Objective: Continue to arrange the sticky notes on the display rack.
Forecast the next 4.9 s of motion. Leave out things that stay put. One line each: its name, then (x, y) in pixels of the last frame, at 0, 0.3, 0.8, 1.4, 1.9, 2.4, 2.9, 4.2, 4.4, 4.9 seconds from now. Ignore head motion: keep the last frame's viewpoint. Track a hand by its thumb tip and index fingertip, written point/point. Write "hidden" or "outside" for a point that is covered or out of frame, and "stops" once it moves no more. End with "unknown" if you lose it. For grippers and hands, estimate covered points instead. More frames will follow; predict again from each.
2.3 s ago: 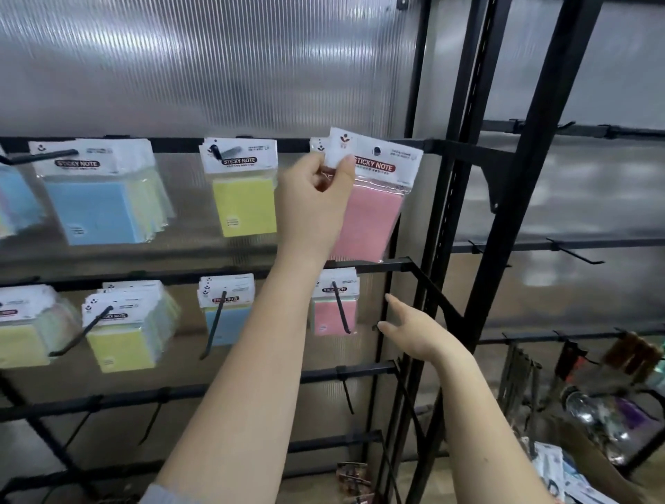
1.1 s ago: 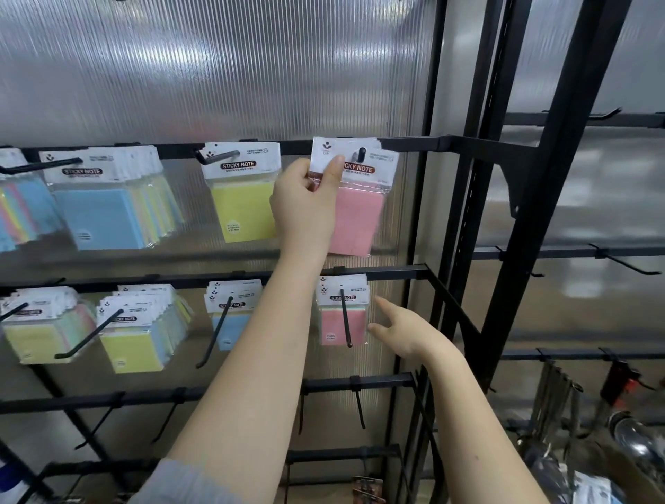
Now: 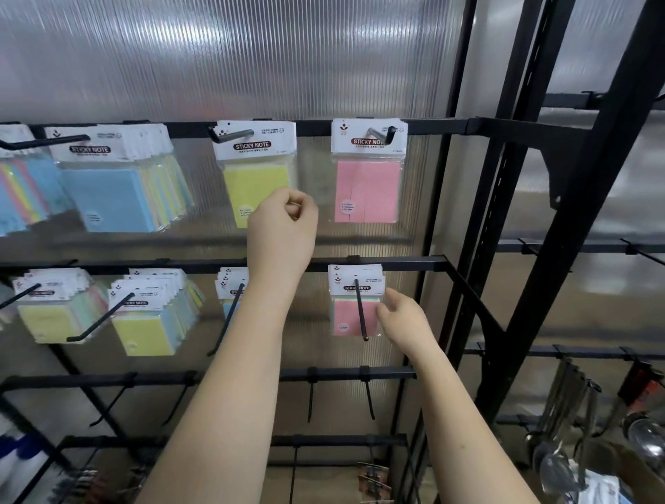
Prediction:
pink sticky note pack: (355, 307) (352, 310) (356, 332) (387, 379) (364, 370) (338, 385) (343, 418) (383, 195) (380, 196) (365, 178)
blue sticky note pack: (231, 299) (231, 299) (231, 299) (222, 322) (216, 337) (147, 396) (71, 474) (170, 294) (167, 289) (147, 279)
left hand: (303, 197)/(312, 206) (265, 240)/(276, 246) (213, 270)/(222, 273) (224, 297)/(226, 295) (221, 305)/(235, 312) (196, 325)/(191, 349) (155, 343)/(161, 374) (219, 226)/(214, 257) (216, 226)/(208, 256) (201, 219)/(196, 249)
right hand: (380, 303)/(372, 288) (374, 298)/(375, 302) (377, 309)/(379, 323) (399, 314)/(396, 341) (386, 311)/(377, 338) (373, 321)/(367, 347) (397, 345)/(381, 397) (422, 118)/(424, 170) (413, 125)/(422, 175) (396, 122)/(389, 145)

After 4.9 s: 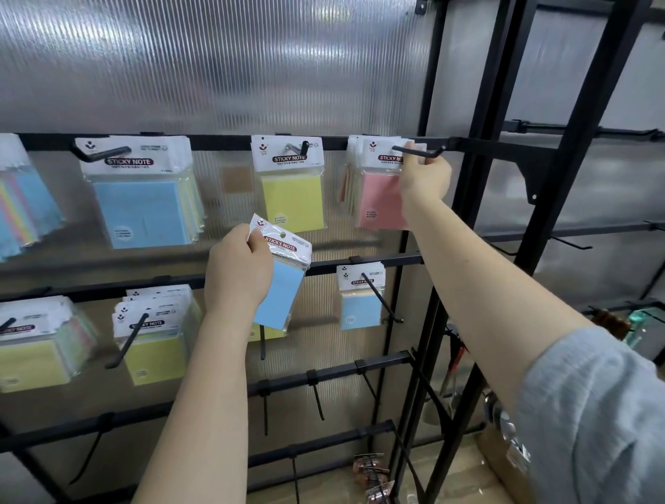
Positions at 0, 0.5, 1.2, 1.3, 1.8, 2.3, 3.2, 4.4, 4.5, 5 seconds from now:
blue sticky note pack: (279, 276) (264, 294) (163, 390) (142, 387) (55, 270) (99, 208) (137, 200) stops
yellow sticky note pack: (268, 333) (268, 333) (268, 333) (268, 333) (268, 333) (268, 333) (268, 333) (257, 313) (255, 317) (264, 353)
left hand: (250, 227)/(252, 256) (229, 241)/(229, 273) (79, 344)/(98, 388) (46, 344)/(68, 389) outside (36, 139)/(30, 186) (110, 149)/(78, 183) (70, 281)/(81, 285) (70, 290)/(81, 293) (90, 340)/(101, 338)
right hand: (413, 141)/(403, 159) (426, 182)/(428, 167) (359, 299)/(344, 287) (339, 310)/(326, 298) (258, 341)/(264, 323) (251, 337)/(262, 318) (264, 312)/(274, 297) (277, 296)/(284, 301) (273, 296)/(269, 307) (282, 316)/(276, 337)

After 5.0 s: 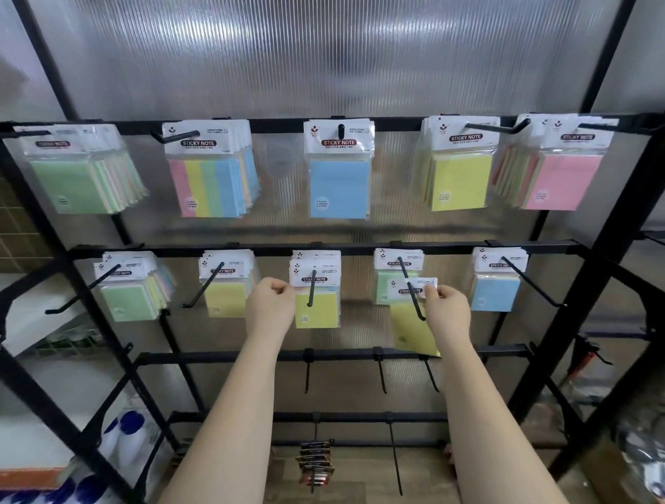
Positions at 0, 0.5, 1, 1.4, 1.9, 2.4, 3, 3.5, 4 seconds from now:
yellow sticky note pack: (415, 317) (440, 350) (450, 329) (439, 320) (427, 333) (480, 268) (516, 170) (472, 169) (461, 166)
yellow sticky note pack: (316, 297) (318, 298) (328, 304) (311, 330) (289, 327) (321, 285) (364, 260) (365, 253) (371, 246)
left hand: (284, 285)/(289, 284) (297, 294)/(284, 284) (307, 293)/(309, 303) (284, 296)/(289, 315) (273, 273)/(268, 299) (298, 232)/(294, 262) (340, 210)/(344, 239) (341, 203)/(343, 233) (347, 199)/(349, 229)
right hand: (430, 287)/(426, 305) (448, 300)/(458, 322) (464, 275)/(466, 296) (465, 268)/(448, 287) (471, 282)/(449, 303) (532, 215)/(506, 243) (548, 105)/(537, 137) (507, 113)/(510, 145) (493, 118)/(489, 133)

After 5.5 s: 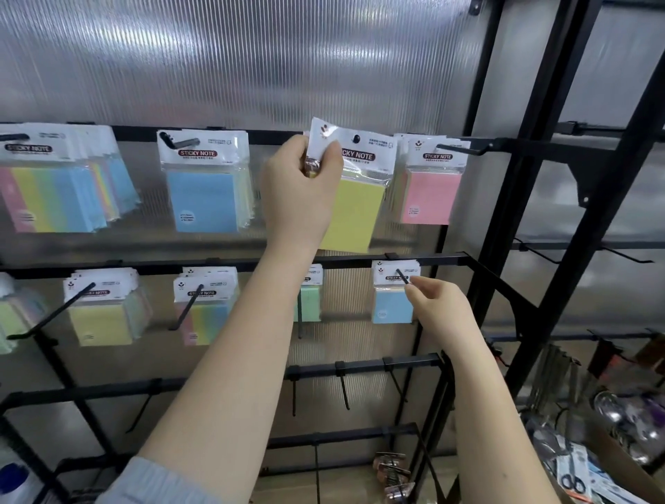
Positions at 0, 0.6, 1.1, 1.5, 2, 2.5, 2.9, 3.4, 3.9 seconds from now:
blue sticky note pack: (394, 296) (394, 296) (394, 296) (394, 296) (395, 295) (395, 305) (414, 336) (440, 343) (436, 316)
left hand: (335, 142)/(321, 175) (325, 145)/(318, 173) (327, 151)/(314, 162) (289, 200)/(297, 212) (287, 248)/(296, 256) (277, 258)/(285, 271) (274, 272)/(283, 282) (269, 288)/(272, 293) (282, 292)/(283, 296)
right hand: (413, 283)/(412, 273) (422, 282)/(415, 281) (423, 271)/(420, 264) (424, 282)/(412, 282) (417, 285)/(419, 281) (411, 293)/(410, 313) (438, 311)/(426, 323) (469, 302)/(463, 328) (466, 272)/(460, 300)

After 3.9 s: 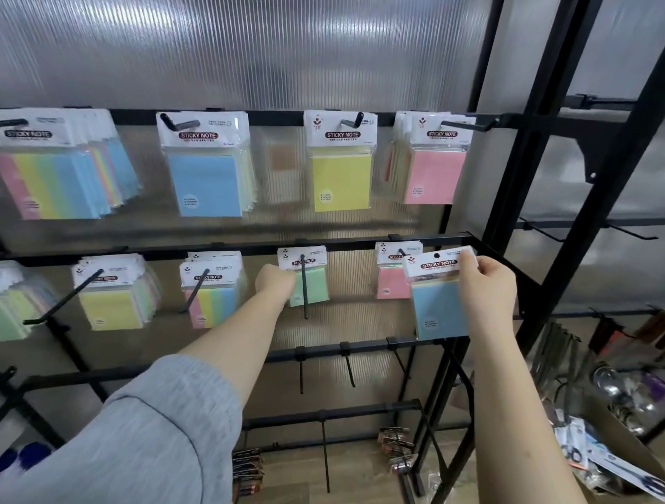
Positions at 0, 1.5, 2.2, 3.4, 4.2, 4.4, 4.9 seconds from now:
blue sticky note pack: (441, 295) (420, 346) (348, 291) (176, 178) (197, 173) (207, 174) (205, 172)
green sticky note pack: (306, 277) (298, 354) (182, 320) (86, 271) (82, 270) (77, 267) (26, 266)
left hand: (287, 275)/(288, 279) (279, 305)/(279, 327) (140, 272)/(142, 303) (41, 216)/(27, 252) (25, 216)/(17, 252) (20, 213)/(14, 250) outside
right hand: (470, 252)/(464, 279) (467, 293)/(445, 322) (363, 239)/(357, 264) (179, 116)/(183, 150) (213, 116)/(211, 138) (218, 118)/(228, 126) (214, 199)/(244, 184)

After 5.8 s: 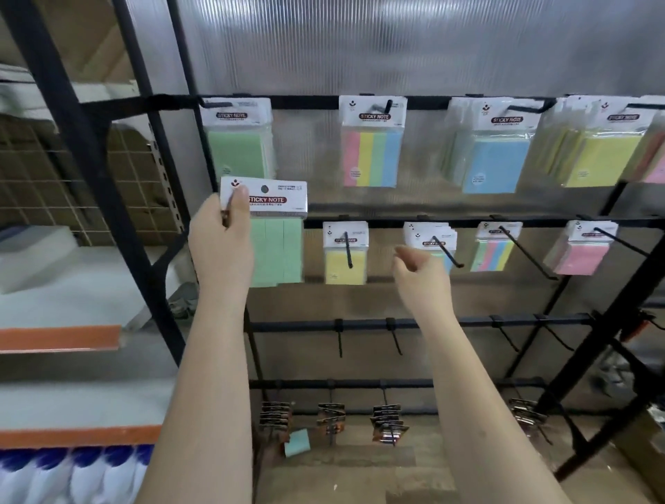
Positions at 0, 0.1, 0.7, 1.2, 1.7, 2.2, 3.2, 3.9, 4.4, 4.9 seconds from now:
green sticky note pack: (270, 234) (252, 225) (213, 146) (224, 148) (243, 142) stops
pale yellow sticky note pack: (345, 256) (345, 256) (345, 256) (345, 256) (345, 256) (345, 256) (347, 273) (361, 294) (349, 277) (327, 257)
green sticky note pack: (253, 259) (253, 259) (253, 259) (253, 259) (253, 259) (253, 259) (253, 259) (258, 264) (249, 275) (227, 296)
left hand: (238, 183)/(249, 204) (221, 170)/(231, 194) (170, 89)/(180, 112) (184, 98)/(191, 127) (211, 107)/(208, 122) (213, 170)/(213, 174) (220, 234)/(226, 234) (235, 255)/(241, 260) (225, 252)/(233, 264) (211, 261)/(218, 274)
right hand: (399, 256)/(396, 243) (381, 254)/(381, 241) (335, 248)/(330, 240) (336, 235)/(342, 227) (341, 229)/(348, 221) (359, 239)/(368, 230) (360, 250)/(362, 265) (377, 257)/(374, 267) (361, 234)/(362, 260) (352, 229)/(342, 243)

